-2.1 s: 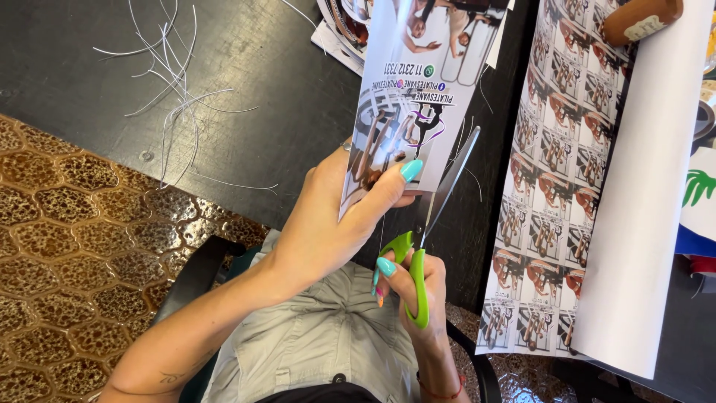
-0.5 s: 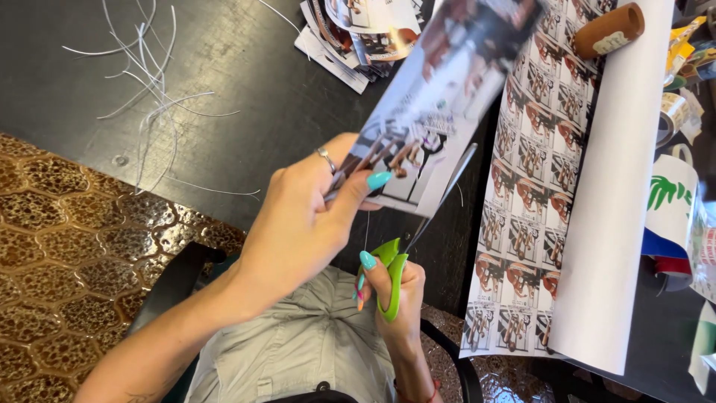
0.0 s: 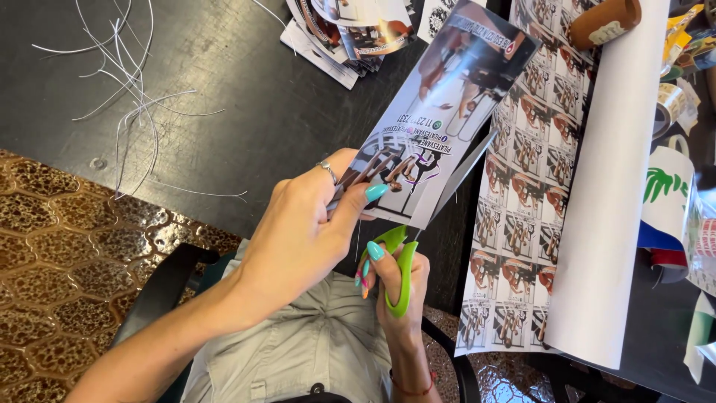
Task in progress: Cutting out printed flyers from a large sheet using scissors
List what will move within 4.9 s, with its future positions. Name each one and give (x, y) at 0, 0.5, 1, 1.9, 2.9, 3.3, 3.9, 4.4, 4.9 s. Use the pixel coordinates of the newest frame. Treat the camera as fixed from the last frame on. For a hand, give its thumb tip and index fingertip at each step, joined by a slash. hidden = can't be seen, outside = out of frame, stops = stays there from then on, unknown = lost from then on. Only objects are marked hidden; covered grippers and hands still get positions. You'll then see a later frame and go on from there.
green-handled scissors: (414, 229) (409, 231) (402, 236) (422, 220) (431, 229) (437, 235) (429, 253) (417, 269) (411, 271)
single printed flyer: (439, 118) (437, 113) (434, 116) (428, 108) (449, 147) (459, 160) (464, 166) (461, 165) (453, 163)
left hand: (364, 188)/(370, 197) (365, 182)/(375, 196) (365, 185)/(377, 193) (355, 177)/(370, 182) (367, 198)/(382, 198) (378, 213)/(395, 216) (378, 216)/(394, 223) (374, 213)/(387, 228) (374, 210)/(377, 230)
right hand: (370, 247)/(370, 287) (370, 241)/(372, 283) (366, 237)/(370, 281) (381, 254)/(378, 255) (402, 262)/(379, 239) (392, 244)/(382, 247) (393, 239)/(384, 249) (391, 237)/(379, 243) (391, 233)/(378, 247)

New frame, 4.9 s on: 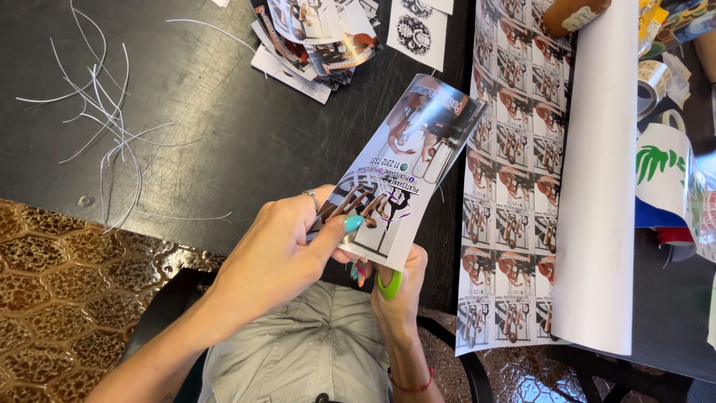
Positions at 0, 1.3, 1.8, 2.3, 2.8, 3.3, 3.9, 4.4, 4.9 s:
green-handled scissors: (395, 274) (418, 280) (522, 351) (514, 361) (545, 378) (540, 362) (514, 336) (503, 326) (485, 322)
single printed flyer: (401, 168) outside (342, 5) (334, 33) stops
bunch of thin white paper trimmings: hidden (439, 176) (439, 176) (439, 176) (439, 176) (439, 176) (439, 176) (439, 176) (270, 148)
short thin white paper strip: hidden (442, 100) (442, 100) (442, 100) (442, 100) (442, 100) (442, 100) (406, 128) (373, 121)
left hand: (346, 219)/(351, 238) (273, 12)/(278, 16) (407, 49)/(395, 53) (569, 334)/(551, 277) (503, 166)/(519, 170) (460, 122)/(470, 119) (417, 152)/(433, 134) (414, 124)/(422, 119) (365, 183)/(368, 144)
right hand: (371, 239)/(362, 254) (442, 327)/(403, 351) (534, 400)/outside outside outside outside (529, 384)/(492, 401) (516, 369)/(484, 387) (492, 363)/(464, 384)

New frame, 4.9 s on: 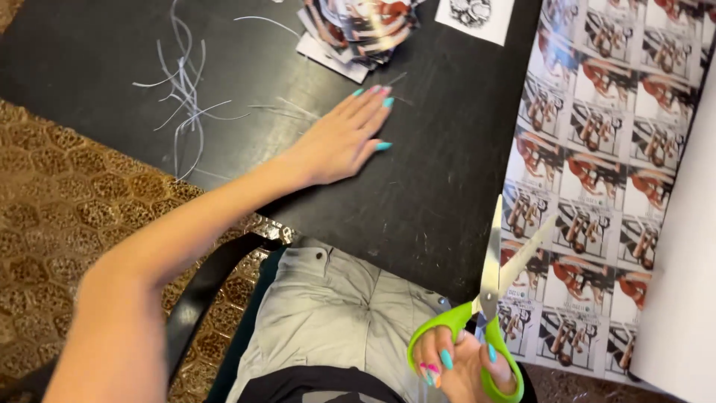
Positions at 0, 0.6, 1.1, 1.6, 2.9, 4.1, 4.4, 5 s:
green-handled scissors: (488, 302) (460, 291) (457, 271) (441, 276) outside outside outside outside
large sheet of printed flyers: (610, 196) (610, 196) (610, 196) (610, 196) (636, 226) (647, 188) (648, 216) hidden
bunch of thin white paper trimmings: (293, 111) (169, 76) (151, 68) (151, 68) hidden hidden hidden hidden
left hand: (382, 148)/(389, 110) (290, 47)/(282, 7) (68, 20)/(84, 10) outside (549, 138)/(546, 113) outside outside unknown
right hand: (485, 347)/(452, 363) (456, 334)/(424, 351) (452, 319)/(423, 332) (441, 323)/(411, 337) outside outside outside outside

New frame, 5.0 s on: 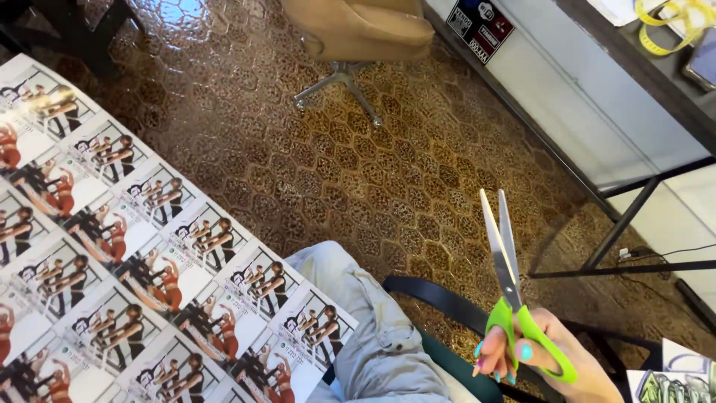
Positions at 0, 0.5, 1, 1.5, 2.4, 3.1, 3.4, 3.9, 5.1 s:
green-handled scissors: (511, 296) (509, 363) outside outside outside outside outside outside outside
right hand: (520, 350)/(485, 352) outside outside outside outside outside outside outside outside

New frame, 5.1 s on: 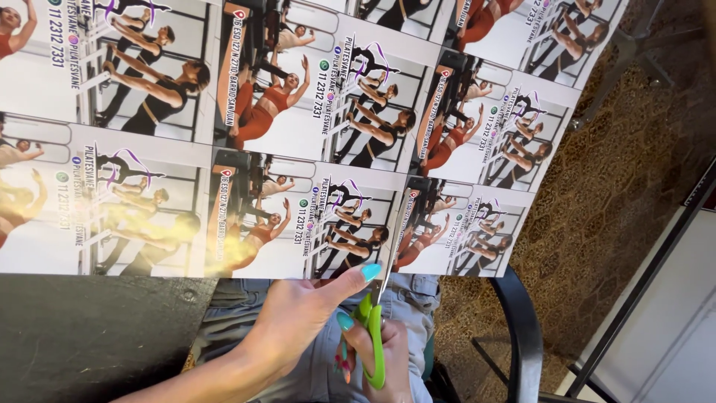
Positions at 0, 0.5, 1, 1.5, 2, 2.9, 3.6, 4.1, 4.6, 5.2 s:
green-handled scissors: (376, 296) (374, 293) (381, 299) (384, 297) (387, 301) (417, 316) (401, 260) (395, 273) (393, 284) (401, 261)
large sheet of printed flyers: (285, 140) (285, 140) (288, 143) (293, 130) (295, 136) (281, 121) (283, 113) (274, 108) (272, 104) (263, 105)
left hand: (370, 273)/(307, 304) (369, 274)/(330, 294) (369, 281)/(360, 302) (358, 283)/(348, 243) (346, 273)/(344, 237) (355, 270)/(360, 301) (346, 285)/(350, 326) (369, 291)/(357, 337) (368, 290)/(347, 343) (367, 293)/(361, 335)
right hand: (344, 325)/(347, 352) (345, 315)/(353, 350) (351, 302)/(358, 339) (354, 292)/(359, 327) (355, 290)/(360, 333) (404, 366)/(391, 365) (371, 256)/(358, 275) (365, 269)/(384, 285) (364, 270)/(367, 287) (362, 261)/(370, 274)

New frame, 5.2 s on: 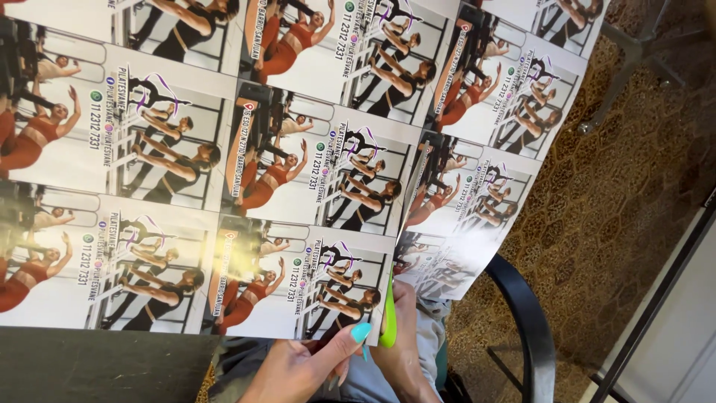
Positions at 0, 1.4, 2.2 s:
green-handled scissors: (389, 302) (394, 287) (404, 263)
large sheet of printed flyers: (274, 168) (272, 150) (275, 144)
right hand: (355, 301)/(362, 314) (363, 263)/(358, 282) (379, 234)/(385, 270)

